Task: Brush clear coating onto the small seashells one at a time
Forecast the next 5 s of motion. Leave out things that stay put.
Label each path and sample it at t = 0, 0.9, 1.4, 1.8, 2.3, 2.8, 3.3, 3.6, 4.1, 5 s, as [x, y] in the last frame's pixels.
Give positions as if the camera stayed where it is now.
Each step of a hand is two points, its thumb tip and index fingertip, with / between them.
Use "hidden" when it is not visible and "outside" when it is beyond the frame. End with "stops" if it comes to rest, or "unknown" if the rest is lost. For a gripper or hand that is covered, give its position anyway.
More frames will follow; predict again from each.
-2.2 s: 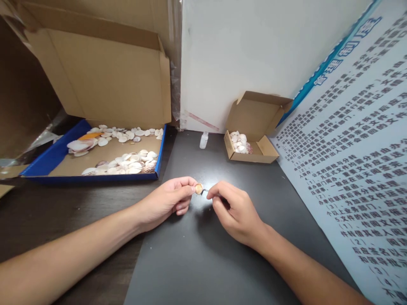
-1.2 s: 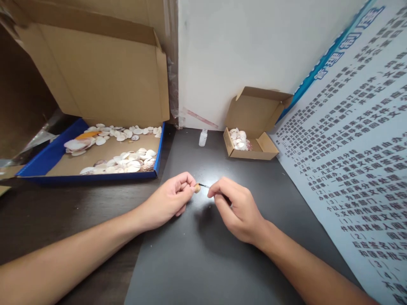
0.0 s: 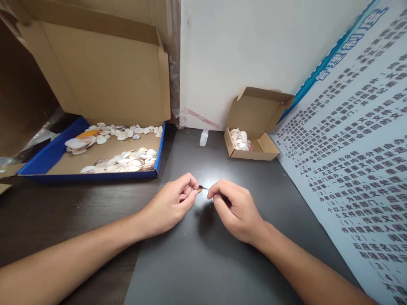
right hand: [220, 193]/[212, 198] [218, 196]/[211, 200] [216, 196]/[208, 199] [214, 198]/[206, 202] [214, 198]/[206, 200] [216, 195]/[209, 198] [216, 197]/[207, 200] stops

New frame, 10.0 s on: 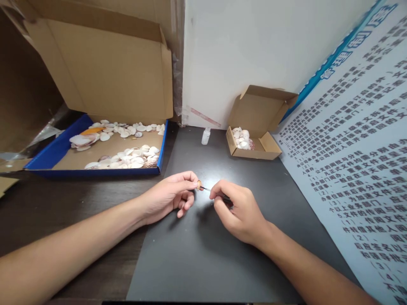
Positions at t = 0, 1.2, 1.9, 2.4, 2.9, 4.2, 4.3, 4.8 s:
small brush with black cap handle: [214, 192] [214, 199] [216, 191] [213, 195] [212, 197] [212, 196] [212, 196] [219, 172]
right hand: [219, 200]/[213, 204] [218, 204]/[216, 210] [219, 198]/[214, 205] [215, 204]/[210, 211] [216, 202]/[212, 210] [215, 202]/[210, 210] [215, 202]/[210, 209] [220, 185]/[208, 172]

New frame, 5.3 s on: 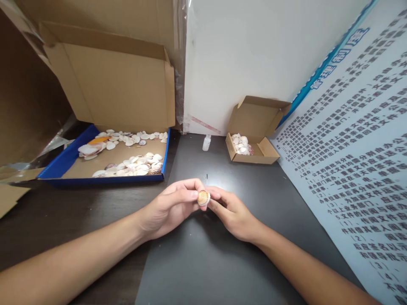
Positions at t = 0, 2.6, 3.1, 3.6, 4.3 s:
small orange seashell: [203, 197] [206, 196] [207, 224] [207, 215] [191, 175]
left hand: [202, 193]/[201, 203] [203, 196]/[202, 200] [207, 222]/[202, 229] [208, 216]/[202, 222] [194, 172]/[189, 178]

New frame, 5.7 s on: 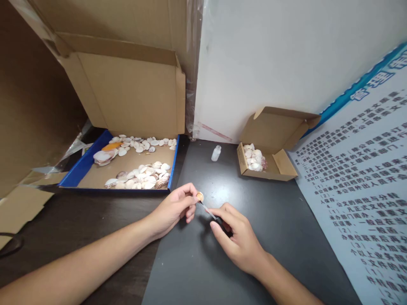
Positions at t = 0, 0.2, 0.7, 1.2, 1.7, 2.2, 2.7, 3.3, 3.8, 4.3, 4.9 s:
small orange seashell: [200, 197] [200, 198] [201, 199] [203, 203] [203, 204] [205, 207] [205, 206] [205, 208] [203, 207] [203, 208] [201, 211]
small brush with black cap handle: [213, 217] [215, 215] [215, 218] [219, 212] [219, 214] [223, 214] [223, 220] [222, 217] [222, 212] [226, 215] [221, 225]
left hand: [203, 198]/[195, 199] [203, 200]/[195, 200] [203, 199]/[194, 202] [207, 203]/[198, 207] [208, 204]/[200, 207] [207, 208]/[202, 213] [205, 207]/[201, 213] [206, 209]/[202, 214] [208, 207]/[200, 211] [205, 207]/[201, 214] [208, 205]/[199, 213]
right hand: [213, 224]/[204, 217] [215, 222]/[206, 215] [214, 225]/[206, 215] [219, 222]/[210, 210] [221, 222]/[212, 216] [225, 221]/[216, 216] [224, 224]/[216, 223] [223, 222]/[215, 217] [226, 220]/[218, 214] [227, 223]/[219, 216] [224, 228]/[216, 223]

